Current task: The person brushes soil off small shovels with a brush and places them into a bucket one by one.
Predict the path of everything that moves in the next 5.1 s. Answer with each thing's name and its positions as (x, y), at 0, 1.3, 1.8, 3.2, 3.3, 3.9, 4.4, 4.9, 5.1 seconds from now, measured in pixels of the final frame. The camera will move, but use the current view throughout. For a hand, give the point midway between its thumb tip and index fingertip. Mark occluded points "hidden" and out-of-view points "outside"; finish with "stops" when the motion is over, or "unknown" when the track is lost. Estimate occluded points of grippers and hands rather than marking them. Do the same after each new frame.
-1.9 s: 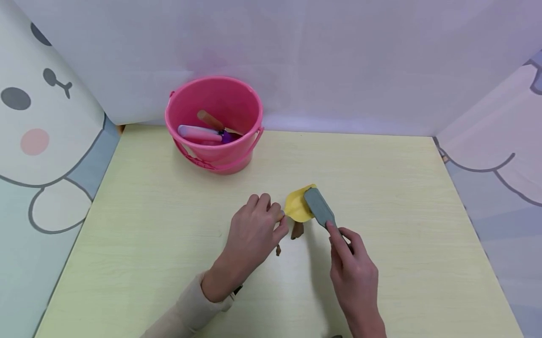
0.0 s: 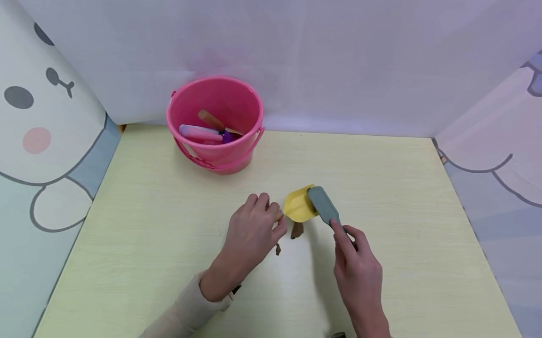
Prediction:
gray-green brush: (326, 208) (332, 207) (336, 206) (342, 207) (337, 207) stops
long brown soil piece: (311, 201) (316, 207) (320, 203) (323, 205) (322, 206) (307, 215) stops
right hand: (337, 235) (342, 234) (346, 234) (351, 234) (348, 234) stops

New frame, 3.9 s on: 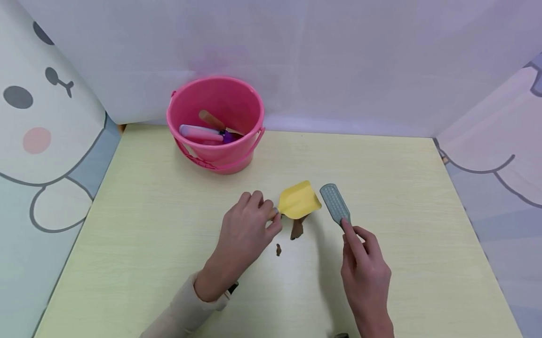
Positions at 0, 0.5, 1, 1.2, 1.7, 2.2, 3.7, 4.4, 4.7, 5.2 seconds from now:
gray-green brush: (337, 207) (336, 208) (334, 209) (337, 208) (340, 206) (339, 207) (308, 215) (315, 214) stops
left hand: (272, 219) (272, 218) (271, 217) (272, 218) (277, 222) (274, 216) (284, 218) stops
right hand: (347, 235) (346, 236) (344, 236) (346, 236) (351, 233) (349, 234) (324, 238) (330, 236) (327, 241) (331, 241)

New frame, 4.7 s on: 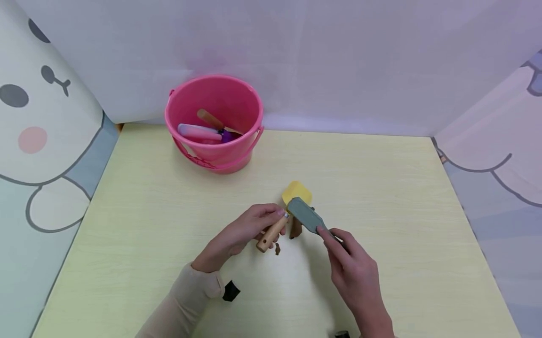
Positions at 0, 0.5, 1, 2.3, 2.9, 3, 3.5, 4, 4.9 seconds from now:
right hand: (326, 241) (330, 240) (332, 240) (332, 239) (328, 240) (329, 240) (332, 238) (329, 240) (338, 234)

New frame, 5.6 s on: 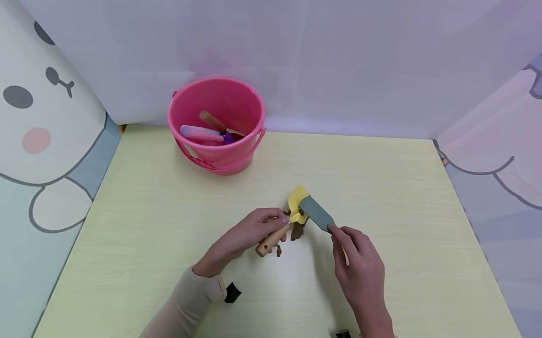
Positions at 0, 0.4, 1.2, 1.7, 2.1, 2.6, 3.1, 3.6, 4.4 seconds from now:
yellow shovel with wooden handle: (295, 211) (296, 212) (296, 212) (296, 213) (294, 211) (289, 199) (262, 175) (233, 144) (202, 106)
gray-green brush: (320, 216) (328, 215) (329, 215) (324, 218) (327, 217) (330, 216) (329, 211) (321, 191) (291, 141)
small brown soil lump: (302, 211) (305, 209) (307, 208) (315, 231) (335, 243) stops
left hand: (290, 227) (289, 227) (289, 227) (289, 227) (286, 226) (276, 219) (245, 194) (212, 163) (179, 114)
right hand: (335, 234) (343, 234) (344, 234) (341, 236) (342, 237) (345, 236) (344, 230) (340, 208) (311, 151)

